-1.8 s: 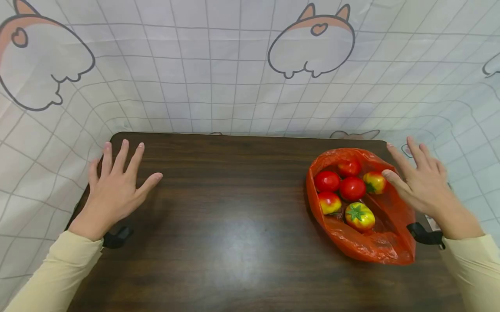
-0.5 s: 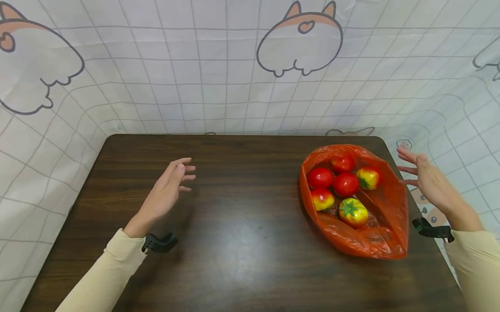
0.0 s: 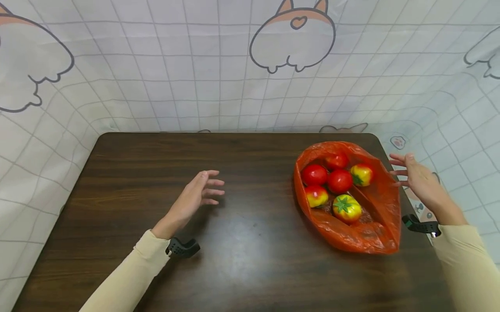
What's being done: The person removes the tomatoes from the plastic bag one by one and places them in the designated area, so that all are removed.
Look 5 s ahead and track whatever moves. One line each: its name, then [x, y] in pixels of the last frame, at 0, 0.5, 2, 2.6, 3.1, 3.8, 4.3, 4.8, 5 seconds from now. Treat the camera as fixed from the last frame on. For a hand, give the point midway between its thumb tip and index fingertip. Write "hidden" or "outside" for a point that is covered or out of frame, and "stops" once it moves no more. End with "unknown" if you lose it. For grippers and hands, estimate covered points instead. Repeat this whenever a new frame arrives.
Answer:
red plastic bag: [348, 198] [348, 198] [341, 194] [331, 194] [318, 195] [295, 197] [277, 198] [255, 199] [246, 200]
red and yellow tomato: [362, 175] [362, 175] [357, 174] [349, 176] [337, 177] [317, 179] [303, 181] [285, 183] [276, 184]
red tomato: [340, 181] [340, 181] [337, 181] [328, 183] [316, 185] [297, 189] [283, 192] [265, 192] [256, 193]
yellow tomato with green stem: [347, 209] [347, 209] [340, 208] [328, 210] [315, 212] [293, 215] [276, 218] [256, 219] [246, 219]
left hand: [216, 172] [255, 182] [293, 181] [282, 180] [269, 180] [249, 181] [232, 182] [212, 182] [202, 181]
right hand: [390, 156] [381, 166] [371, 172] [362, 173] [350, 173] [330, 174] [315, 176] [297, 178] [289, 179]

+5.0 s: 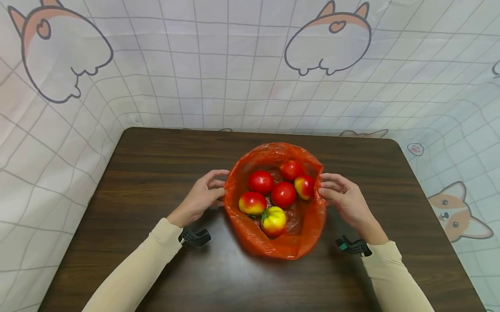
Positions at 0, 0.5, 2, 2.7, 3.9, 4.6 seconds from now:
red plastic bag: [275, 201] [255, 200] [216, 203] [217, 207] stops
red and yellow tomato: [305, 187] [285, 187] [250, 186] stops
red tomato: [284, 195] [263, 195] [226, 195] stops
yellow tomato with green stem: [273, 221] [253, 221] [213, 224] stops
left hand: [229, 181] [209, 180] [170, 177] [173, 179] [181, 180] [179, 180]
right hand: [317, 182] [297, 183] [266, 188] [262, 173] [249, 181] [249, 185]

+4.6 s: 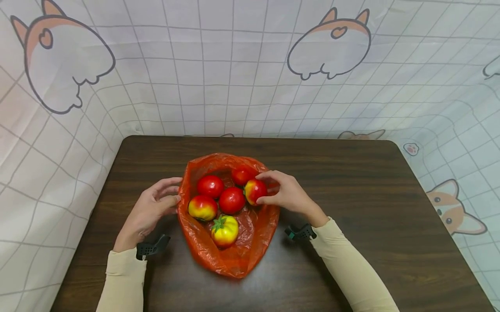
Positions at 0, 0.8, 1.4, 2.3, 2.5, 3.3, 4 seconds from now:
red and yellow tomato: [255, 192] [265, 179] [286, 168] [305, 177] [306, 178] [299, 177] [285, 175]
right hand: [256, 189] [268, 177] [288, 166] [305, 174] [306, 176] [296, 173] [294, 171]

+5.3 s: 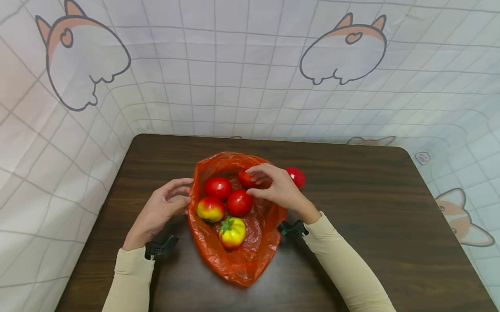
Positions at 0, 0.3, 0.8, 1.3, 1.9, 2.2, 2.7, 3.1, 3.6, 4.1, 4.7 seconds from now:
red tomato: [239, 203] [239, 203] [239, 203] [240, 203] [239, 204] [241, 204] [247, 201] [252, 197] [268, 186] [287, 179] [302, 175]
right hand: [247, 182] [243, 187] [244, 194] [243, 198] [243, 201] [245, 201] [252, 197] [257, 194] [273, 185] [291, 178] [305, 173]

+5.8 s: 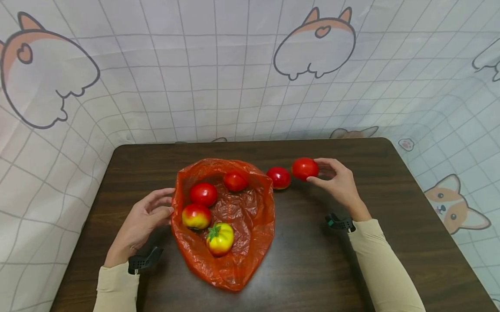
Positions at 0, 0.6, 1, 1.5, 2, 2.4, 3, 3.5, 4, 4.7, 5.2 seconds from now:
right hand: [308, 169] [308, 175] [307, 177] [311, 174] [300, 172] [278, 178] [250, 200] [232, 217] [223, 229] [222, 235] [229, 228]

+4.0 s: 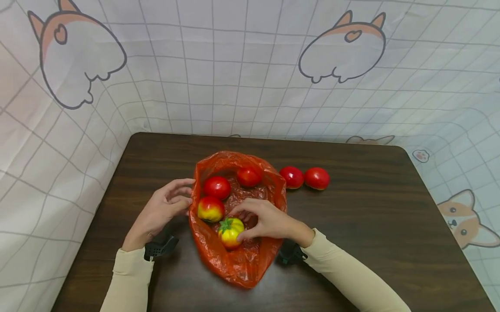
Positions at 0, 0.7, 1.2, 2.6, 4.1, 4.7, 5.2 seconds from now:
yellow tomato with green stem: [231, 233] [232, 234] [237, 228] [285, 191] [340, 183] [345, 186] [345, 189]
right hand: [234, 224] [233, 229] [240, 223] [288, 191] [342, 183] [346, 185] [345, 187]

